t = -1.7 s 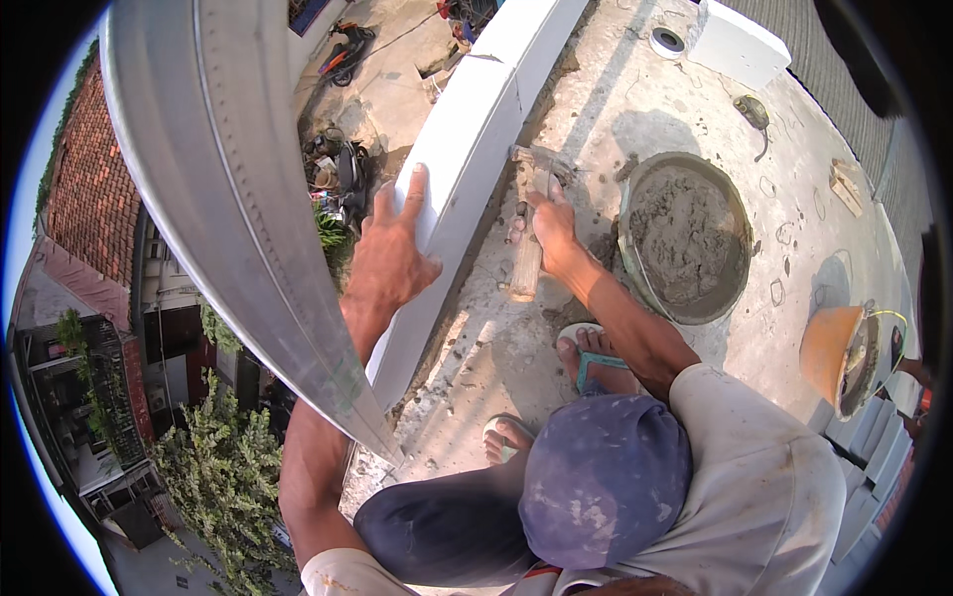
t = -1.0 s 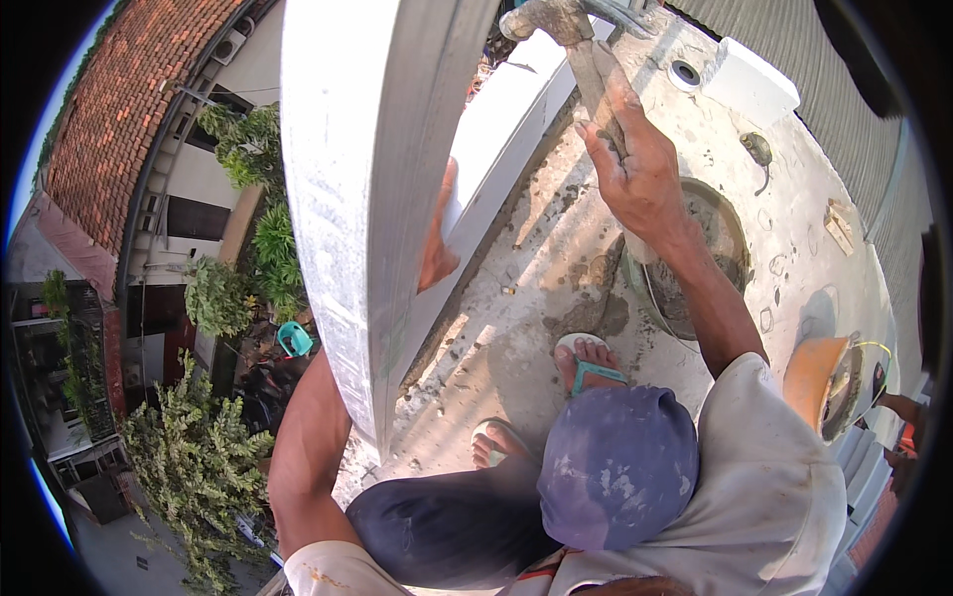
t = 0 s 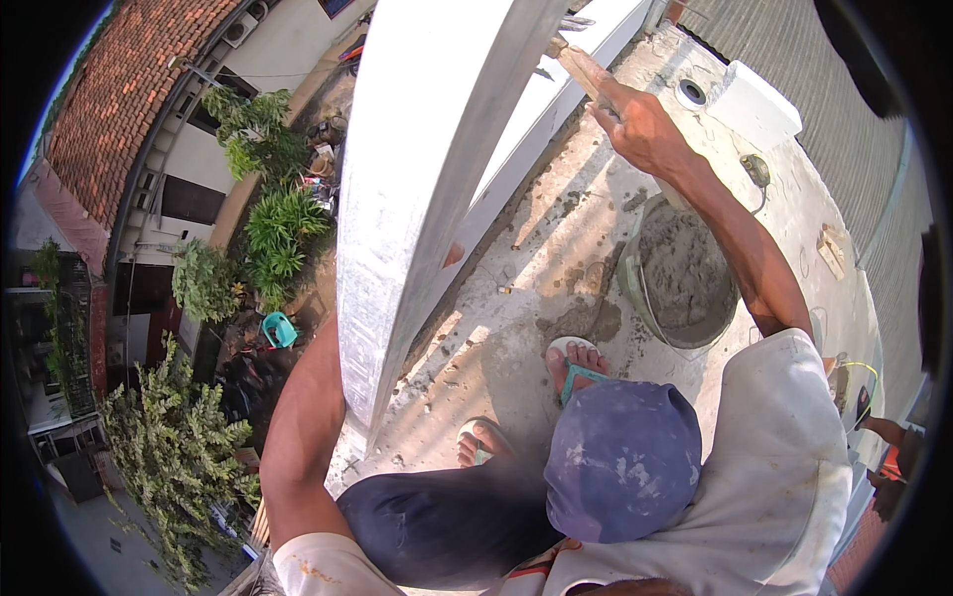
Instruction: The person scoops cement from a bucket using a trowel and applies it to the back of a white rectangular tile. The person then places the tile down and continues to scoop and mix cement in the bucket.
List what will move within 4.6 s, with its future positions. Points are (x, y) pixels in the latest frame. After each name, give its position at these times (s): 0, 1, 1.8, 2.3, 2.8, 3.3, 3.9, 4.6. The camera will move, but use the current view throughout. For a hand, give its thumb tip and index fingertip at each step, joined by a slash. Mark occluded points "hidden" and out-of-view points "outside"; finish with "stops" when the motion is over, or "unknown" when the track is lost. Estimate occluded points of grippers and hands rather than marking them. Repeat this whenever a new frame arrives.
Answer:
claw hammer with wooden handle: (581, 69) (371, 276) (339, 335) (342, 347) (337, 344) (359, 357) (487, 390) (529, 228)
left hand: (451, 257)/(467, 156) (366, 318)/(365, 284) (331, 347)/(340, 318) (332, 348)/(338, 316) (330, 350)/(336, 319) (330, 351)/(334, 321) (356, 392)/(326, 324) (385, 280)/(367, 243)
right hand: (595, 103)/(584, 60) (587, 215)/(574, 192) (566, 232)/(549, 223) (556, 243)/(535, 231) (550, 248)/(535, 229) (573, 270)/(551, 259) (580, 368)/(559, 342) (548, 260)/(540, 211)

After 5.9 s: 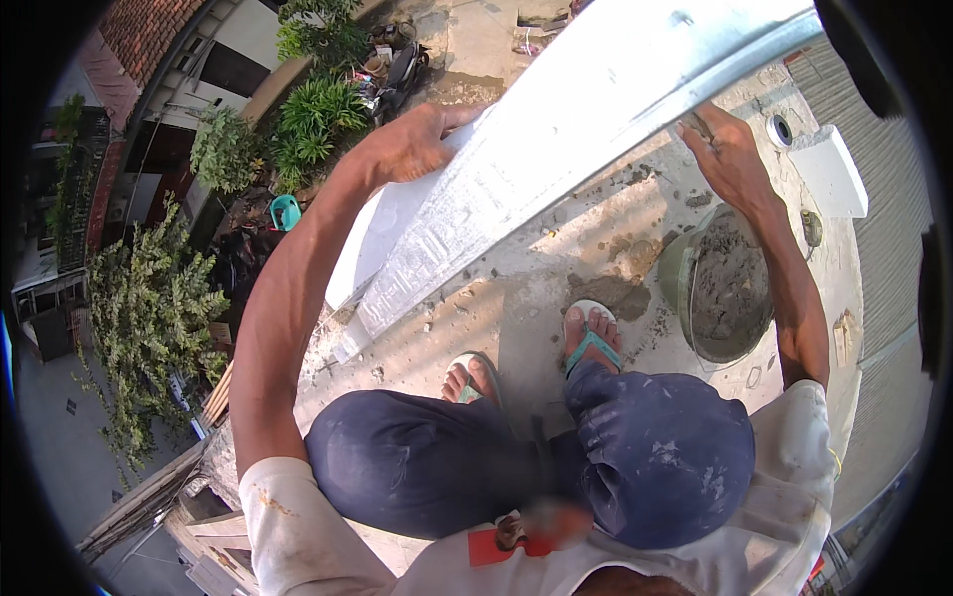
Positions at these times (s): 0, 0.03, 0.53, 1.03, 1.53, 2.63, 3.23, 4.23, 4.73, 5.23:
claw hammer with wooden handle: (700, 128) (698, 128) (604, 100) (582, 106) (549, 131) (532, 314) stops
cement trowel: hidden hidden hidden hidden hidden hidden hidden (799, 473) (780, 469) (800, 523)
left hand: (476, 172)/(486, 120) (479, 173)/(489, 119) (368, 244)/(396, 193) (342, 241)/(368, 202) (339, 247)/(349, 204) (418, 460)/(384, 408) (461, 580)/(444, 539) (665, 381)/(630, 370) (641, 445)/(618, 430) (593, 471)/(567, 456)
right hand: (680, 123)/(679, 82) (676, 125)/(673, 81) (651, 189)/(644, 172) (633, 183)/(640, 182) (598, 209)/(599, 192) (585, 369)/(580, 326) (702, 540)/(694, 495) outside/(707, 577) (777, 467)/(766, 466) (770, 545)/(763, 542)

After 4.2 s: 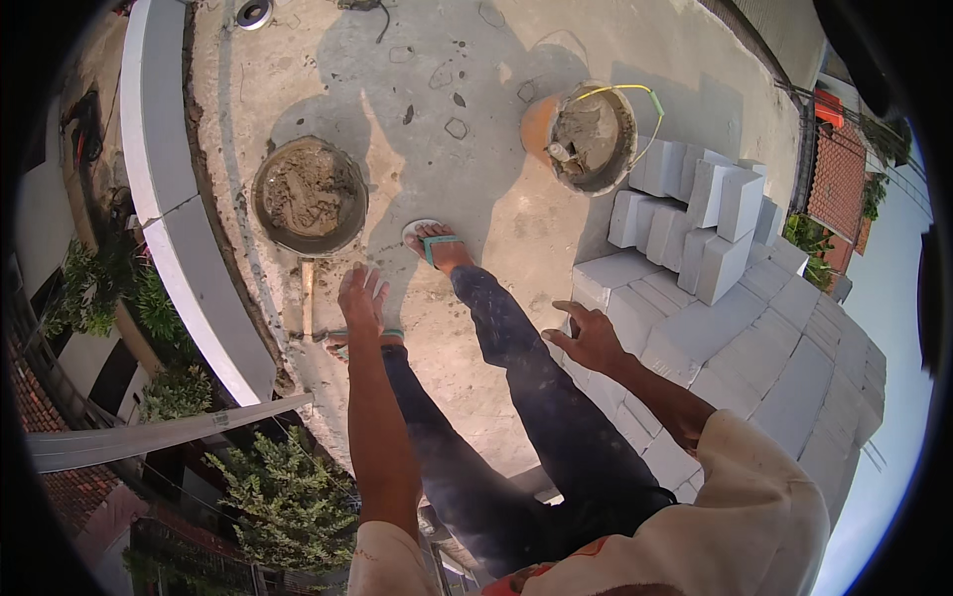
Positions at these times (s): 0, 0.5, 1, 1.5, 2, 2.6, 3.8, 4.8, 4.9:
cement trowel: (566, 155) (571, 148) (622, 190) (588, 242) (597, 335) (605, 233) (383, 445) (355, 433) (359, 427)
dark green cement bucket: (310, 197) (310, 197) (310, 197) (310, 197) (310, 197) (375, 335) (395, 462) stops
white cement bucket: hidden (448, 433) (448, 433) (448, 433) (448, 433) (448, 433) (448, 433) (480, 450) (491, 441)
left hand: (358, 265)/(356, 266) (397, 294)/(391, 291) (398, 328)/(393, 327) (342, 266)/(342, 277) (310, 238)/(327, 224) (350, 351)/(369, 348) (411, 486)/(414, 472) (503, 447)/(511, 441) (516, 435)/(524, 430)
right hand: (546, 339)/(557, 307) (575, 144)/(567, 150) (619, 224)/(612, 224) (584, 278)/(590, 285) (616, 377)/(616, 362) (658, 264)/(648, 233) (419, 466)/(403, 448) (369, 440)/(360, 433) (368, 430)/(360, 424)

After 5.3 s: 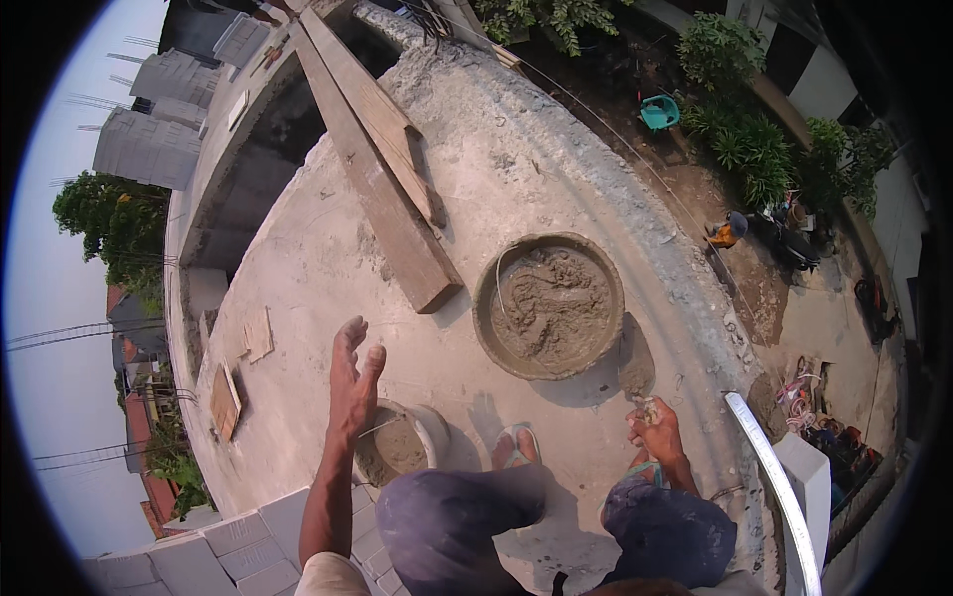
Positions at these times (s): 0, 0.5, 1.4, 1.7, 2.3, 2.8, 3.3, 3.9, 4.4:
cement trowel: (636, 368) (643, 357) (655, 330) (620, 340) (601, 341) (600, 356) (608, 355) (599, 359) (690, 375)
dark green cement bucket: (548, 305) (540, 298) (586, 309) (601, 320) (601, 315) (603, 321) (607, 325) (610, 324) (598, 318)
left hand: (382, 345)/(359, 320) (477, 297)/(465, 284) (516, 271)/(513, 292) (543, 277)/(538, 295) (541, 270)/(537, 290) (544, 277)/(539, 297) (549, 284)/(546, 298) (545, 279)/(543, 298) (523, 274)/(529, 276)
right hand: (631, 420)/(635, 404) (640, 396)/(642, 400) (685, 382)/(702, 360) (631, 371)/(647, 360) (625, 351)/(619, 382) (635, 385)/(659, 374) (620, 379)/(637, 369) (617, 396)/(625, 389) (703, 421)/(705, 431)

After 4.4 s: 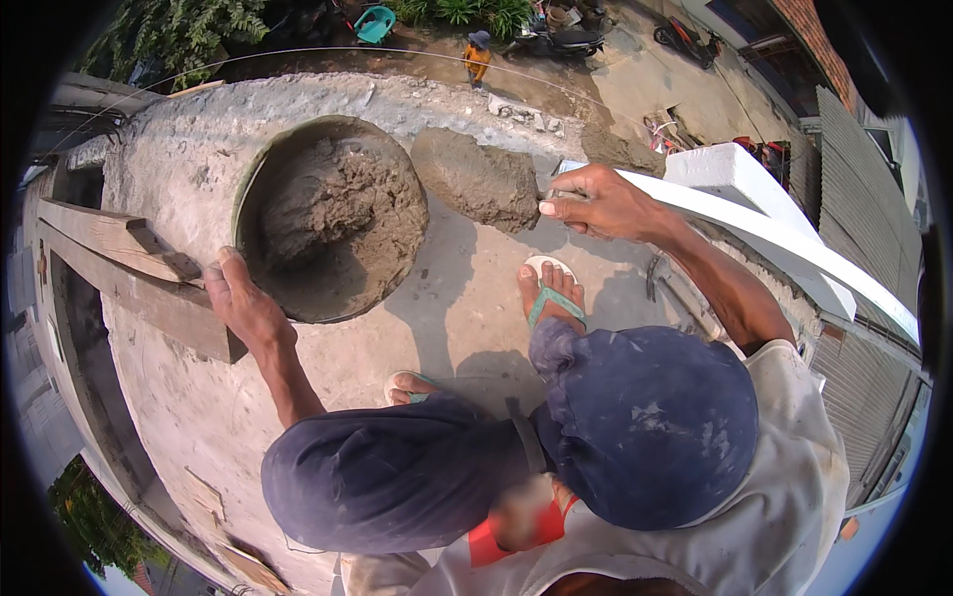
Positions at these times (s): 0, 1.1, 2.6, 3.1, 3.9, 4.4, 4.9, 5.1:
cement trowel: (484, 182) (337, 177) (381, 190) (465, 117) (400, 213) (332, 241) (340, 237) (338, 170)
dark green cement bucket: (331, 219) (329, 224) (311, 228) (318, 224) (325, 219) (317, 219) (317, 225) (319, 228)
left hand: (225, 252)/(240, 248) (238, 229)/(256, 250) (221, 265)/(234, 263) (222, 258)/(239, 267) (225, 230)/(250, 246) (227, 239)/(251, 250) stops
right hand: (544, 210)/(562, 219) (382, 176)/(382, 154) (451, 225)/(475, 229) (521, 145)/(526, 128) (440, 199)/(467, 173) (360, 227)/(369, 260) (388, 234)/(435, 221) (427, 170)/(419, 140)

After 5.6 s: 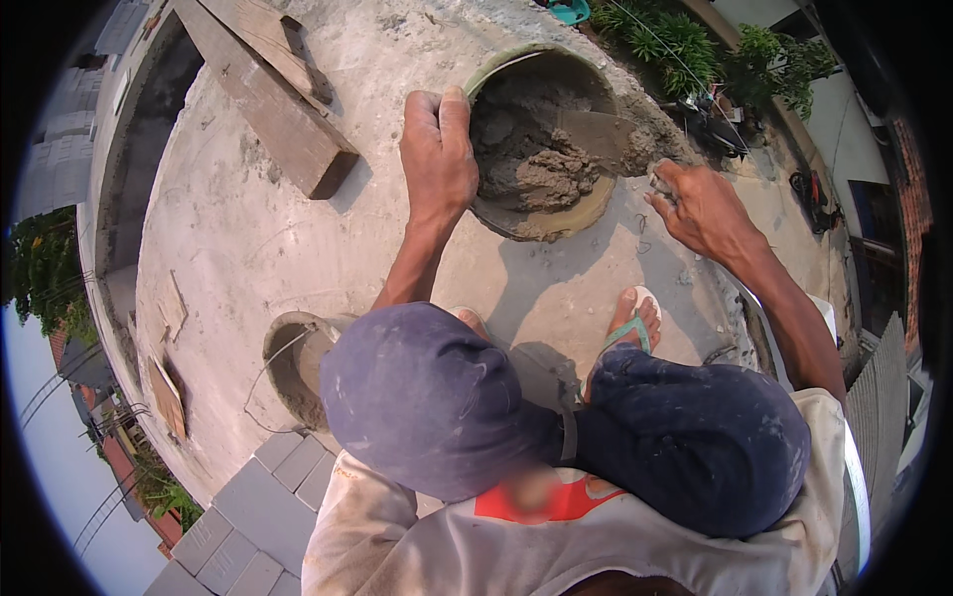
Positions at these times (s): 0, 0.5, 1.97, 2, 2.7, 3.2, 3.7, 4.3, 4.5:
cement trowel: (608, 142) (537, 191) (586, 98) (577, 106) (561, 132) (532, 199) (510, 117) (571, 37) (595, 42)
dark green cement bucket: (539, 143) (536, 142) (544, 141) (546, 146) (546, 154) (546, 155) (472, 143) (485, 139) (478, 143)
left hand: (454, 90)/(455, 119) (449, 93)/(450, 118) (459, 90)/(456, 117) (471, 90)/(466, 117) (467, 97)/(460, 120) (470, 104)/(461, 128) (363, 149)/(382, 148) (382, 152)/(398, 158) (378, 153)/(393, 162)
right hand: (654, 199)/(663, 177) (568, 221)/(589, 223) (631, 145)/(639, 131) (624, 142)/(631, 128) (631, 189)/(636, 173) (560, 235)/(575, 238) (572, 172)/(591, 188) (612, 71)/(612, 64) (628, 102)/(639, 84)

